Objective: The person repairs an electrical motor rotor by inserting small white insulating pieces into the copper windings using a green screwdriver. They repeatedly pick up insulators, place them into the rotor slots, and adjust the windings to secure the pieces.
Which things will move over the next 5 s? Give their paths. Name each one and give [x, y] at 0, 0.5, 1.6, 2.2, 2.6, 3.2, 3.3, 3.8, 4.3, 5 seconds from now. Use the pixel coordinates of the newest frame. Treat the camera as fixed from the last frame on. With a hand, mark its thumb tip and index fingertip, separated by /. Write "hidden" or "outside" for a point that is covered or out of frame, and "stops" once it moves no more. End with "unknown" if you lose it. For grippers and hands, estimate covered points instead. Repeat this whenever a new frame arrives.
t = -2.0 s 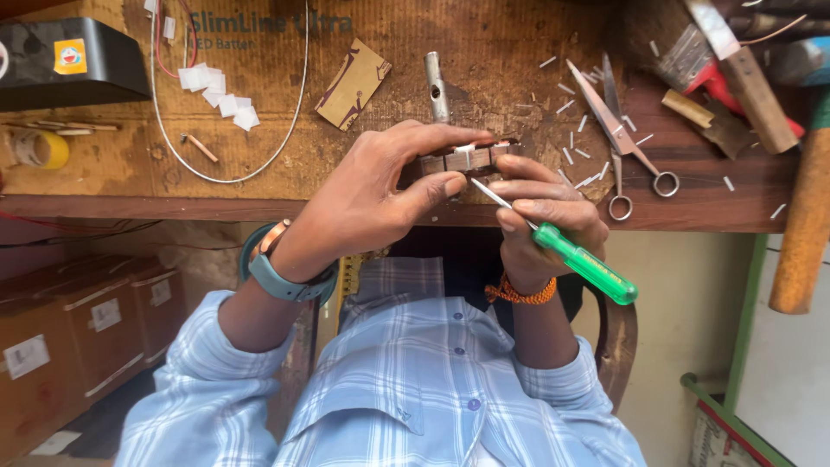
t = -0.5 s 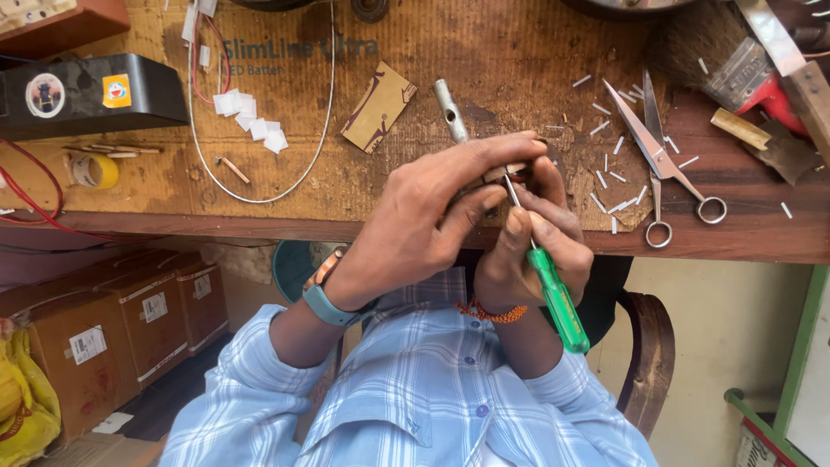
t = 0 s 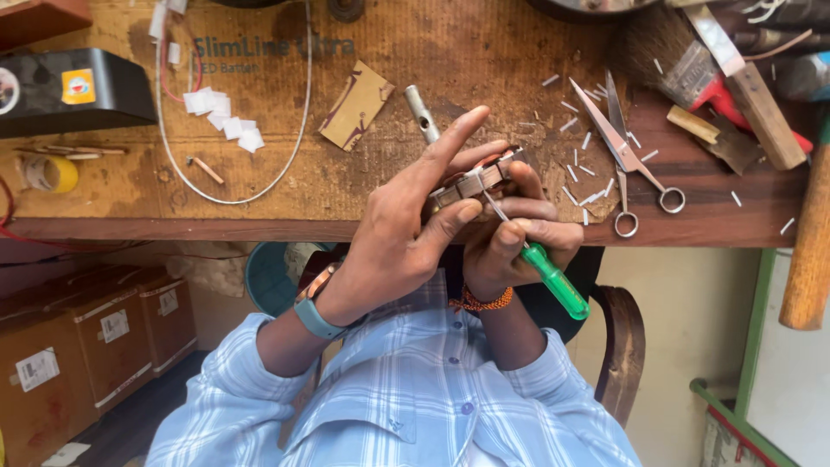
motor rotor with copper windings and shaft: [472, 182] [463, 176] [472, 213] [450, 247] [456, 245] [422, 181] [425, 182] [409, 151] [418, 160] [418, 160]
green-handled screwdriver: [537, 259] [524, 259] [678, 328] [466, 117] stops
small white insulating piece: [475, 174] [466, 168] [481, 209] [476, 256] [472, 253] [630, 104] [616, 148] [611, 207] [511, 251] [484, 304]
left hand: [477, 208]/[469, 116] [470, 203]/[463, 115] [476, 258]/[481, 144] [438, 294]/[425, 189] [434, 288]/[450, 175] [423, 220]/[351, 86] [424, 218]/[351, 89] [405, 150]/[364, 75] [481, 270]/[486, 232] [458, 268]/[471, 259]
right hand: [509, 236]/[529, 224] [496, 230]/[518, 220] [640, 258]/[634, 257] [481, 272]/[484, 245] [473, 261]/[480, 246] [636, 128]/[640, 108] [624, 161]/[631, 138] [626, 216]/[616, 201] [518, 253]/[528, 251] [496, 309]/[508, 310]

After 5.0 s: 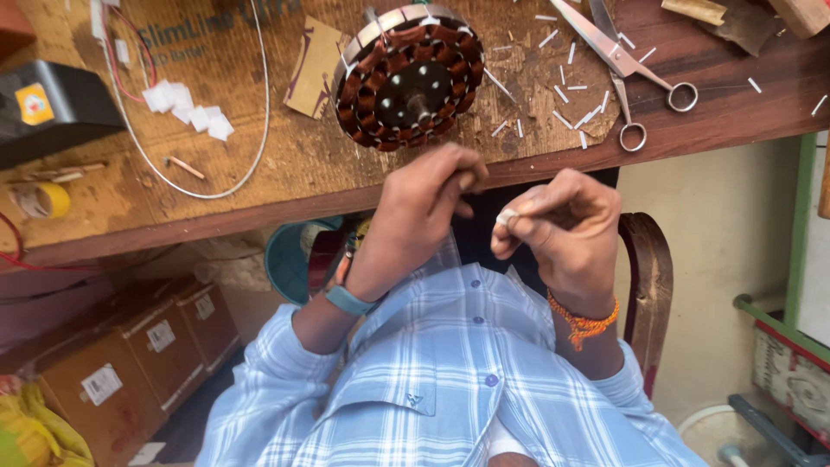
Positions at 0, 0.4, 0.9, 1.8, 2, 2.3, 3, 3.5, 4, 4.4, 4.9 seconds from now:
motor rotor with copper windings and shaft: [409, 80] [409, 80] [409, 80] [409, 80] [409, 80] [409, 80] [433, 69] [454, 74] [461, 62] [464, 59] [474, 68]
small white insulating piece: [506, 217] [488, 216] [493, 226] [468, 221] [482, 219] [522, 163] [437, 120] [464, 113] [461, 113] [485, 75] [487, 79]
left hand: [473, 187]/[484, 174] [473, 226]/[474, 207] [482, 230]/[489, 202] [457, 224]/[462, 209] [458, 229]/[465, 209] [406, 83]/[343, 5] [436, 94]/outside [446, 99]/outside [438, 87]/[454, 24] [457, 89]/[467, 27] [471, 94]/[472, 32]
right hand: [519, 219]/[532, 218] [495, 218]/[504, 214] [507, 223]/[515, 218] [478, 222]/[482, 216] [491, 218]/[493, 212] [529, 169]/[533, 151] [440, 113]/[447, 118] [462, 113]/[484, 100] [457, 112]/[480, 103] [492, 71]/[511, 66] [508, 68]/[498, 62]

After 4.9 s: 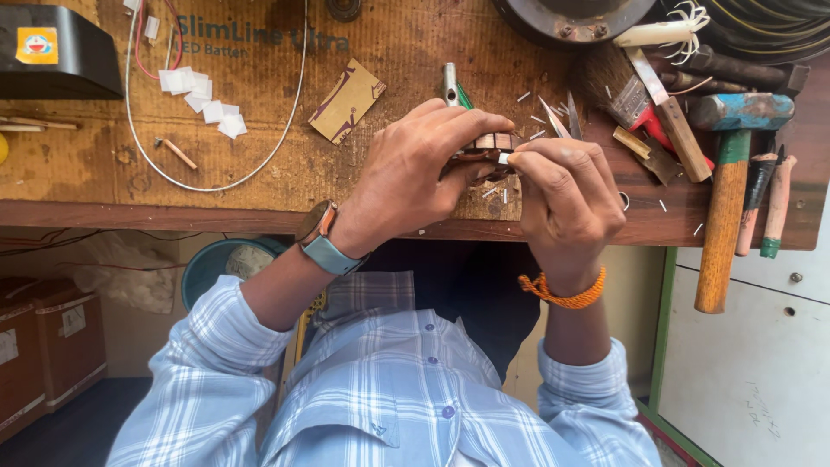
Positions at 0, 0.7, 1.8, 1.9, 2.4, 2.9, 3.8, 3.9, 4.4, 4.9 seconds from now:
motor rotor with copper windings and shaft: [480, 147] [471, 150] [501, 182] [504, 182] [511, 177] [514, 173] [512, 176] [510, 171] [503, 161] [492, 155]
small white insulating piece: [504, 158] [490, 158] [521, 198] [523, 201] [524, 194] [525, 191] [523, 194] [521, 189] [511, 178] [497, 168]
left hand: [488, 166]/[505, 123] [485, 172]/[492, 130] [495, 199]/[511, 162] [491, 201]/[513, 161] [488, 196]/[508, 159] [499, 195]/[511, 157] [503, 198]/[500, 165] [507, 193]/[493, 165] [499, 185]/[483, 160] [482, 177]/[462, 151]
right hand: [519, 155]/[519, 149] [507, 160]/[510, 158] [533, 206]/[539, 204] [538, 205]/[540, 205] [536, 195]/[543, 192] [533, 195]/[540, 190] [533, 195]/[539, 190] [533, 195]/[538, 190] [519, 187]/[521, 179] [505, 192]/[493, 171]

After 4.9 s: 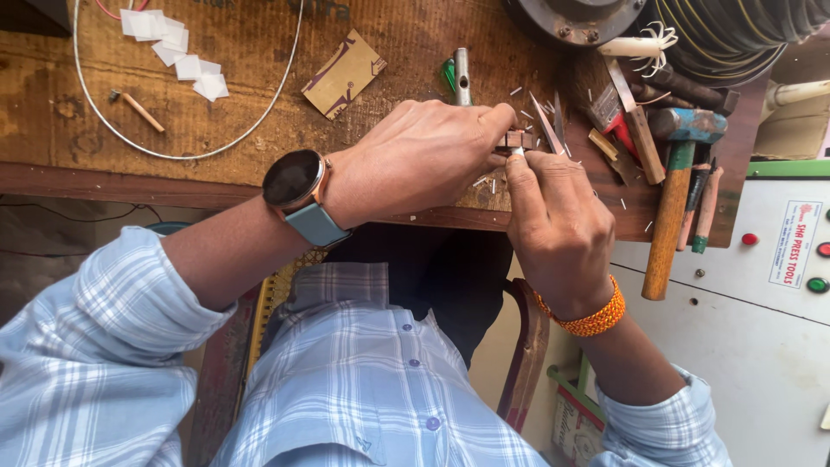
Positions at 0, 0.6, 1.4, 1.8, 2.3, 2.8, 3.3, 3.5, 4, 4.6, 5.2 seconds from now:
motor rotor with copper windings and shaft: [506, 140] [498, 157] [475, 176] [485, 188] [489, 187] [493, 159] [489, 153] [488, 159] [475, 185] [479, 179] [493, 159]
small white insulating piece: [517, 152] [504, 165] [494, 186] [501, 200] [504, 210] [502, 162] [507, 154] [501, 161] hidden hidden hidden
left hand: [500, 160]/[481, 134] [492, 178]/[473, 149] [489, 197]/[478, 149] [500, 208]/[479, 172] [505, 215]/[481, 187] [491, 168]/[493, 133] [487, 167]/[495, 117] [487, 175]/[493, 125] [489, 230]/[498, 182] [491, 208]/[482, 136] [476, 188]/[501, 148]
right hand: [521, 176]/[516, 154] [514, 173]/[523, 158] [483, 193]/[504, 167] [494, 204]/[508, 181] [502, 210]/[510, 187] [499, 185]/[510, 175] [488, 172]/[504, 169] [498, 183]/[521, 181] [482, 213]/[531, 192] [493, 212]/[529, 188] [598, 237]/[591, 223]

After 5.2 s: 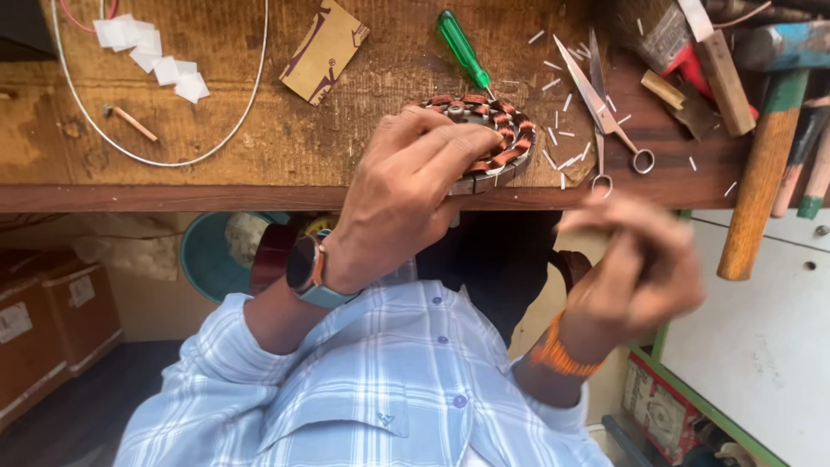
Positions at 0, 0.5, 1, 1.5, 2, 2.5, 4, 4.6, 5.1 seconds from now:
motor rotor with copper windings and shaft: [482, 140] [436, 95] [454, 77] [444, 80] [443, 86] [448, 90] [461, 87] [485, 84] [480, 129]
green-handled screwdriver: [475, 69] [475, 69] [657, 106] [646, 60] [604, 91] [594, 143] [540, 176] [534, 187] [696, 135]
small white insulating piece: hidden [464, 89] [457, 59] [452, 63] [452, 70] [465, 74] [454, 86] [486, 75] [493, 122]
left hand: [467, 175]/[488, 127] [452, 120]/[449, 59] [464, 102]/[468, 44] [456, 109]/[458, 46] [457, 116]/[463, 57] [461, 114]/[470, 56] [456, 123]/[467, 57] [477, 111]/[497, 33] [478, 157]/outside
right hand: [628, 228]/[615, 213] [494, 99]/[499, 32] [588, 108]/[641, 59] [564, 73]/[624, 28] [536, 85]/[586, 64] [525, 111]/[565, 109] [491, 140]/[538, 136] [491, 123]/[540, 146] [589, 110]/[618, 102]

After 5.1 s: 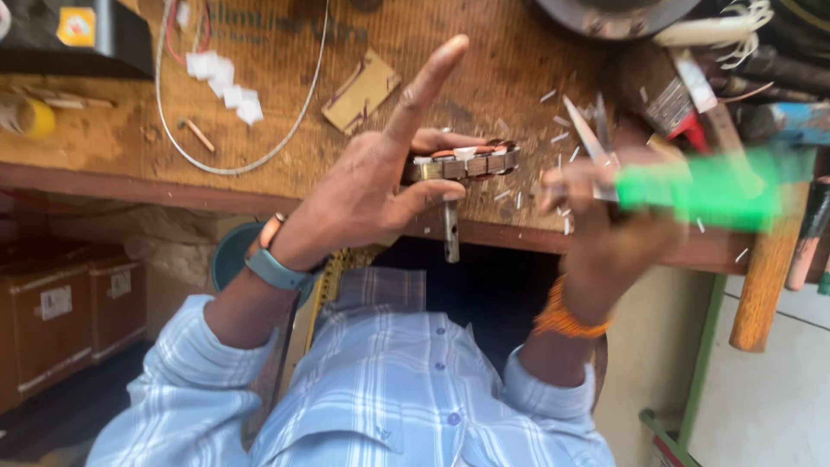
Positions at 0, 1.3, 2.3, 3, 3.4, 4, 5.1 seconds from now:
motor rotor with copper windings and shaft: [459, 163] [416, 206] [422, 119] [437, 121] [464, 132] [465, 129] [421, 75]
green-handled screwdriver: [661, 188] [465, 108] stops
small white insulating piece: [464, 156] [463, 221] hidden [514, 88] stops
left hand: [462, 192]/[439, 46] [449, 247]/[452, 100] [433, 143]/[438, 49] [446, 143]/[453, 56] [460, 147]/[479, 82] [460, 142]/[469, 104] [435, 99]/[437, 46]
right hand: [565, 159]/[596, 155] [472, 237]/[467, 205] [523, 72]/[540, 63] [475, 151]/[463, 124] [503, 145]/[493, 147] [498, 136]/[491, 141] [624, 210]/[615, 198]

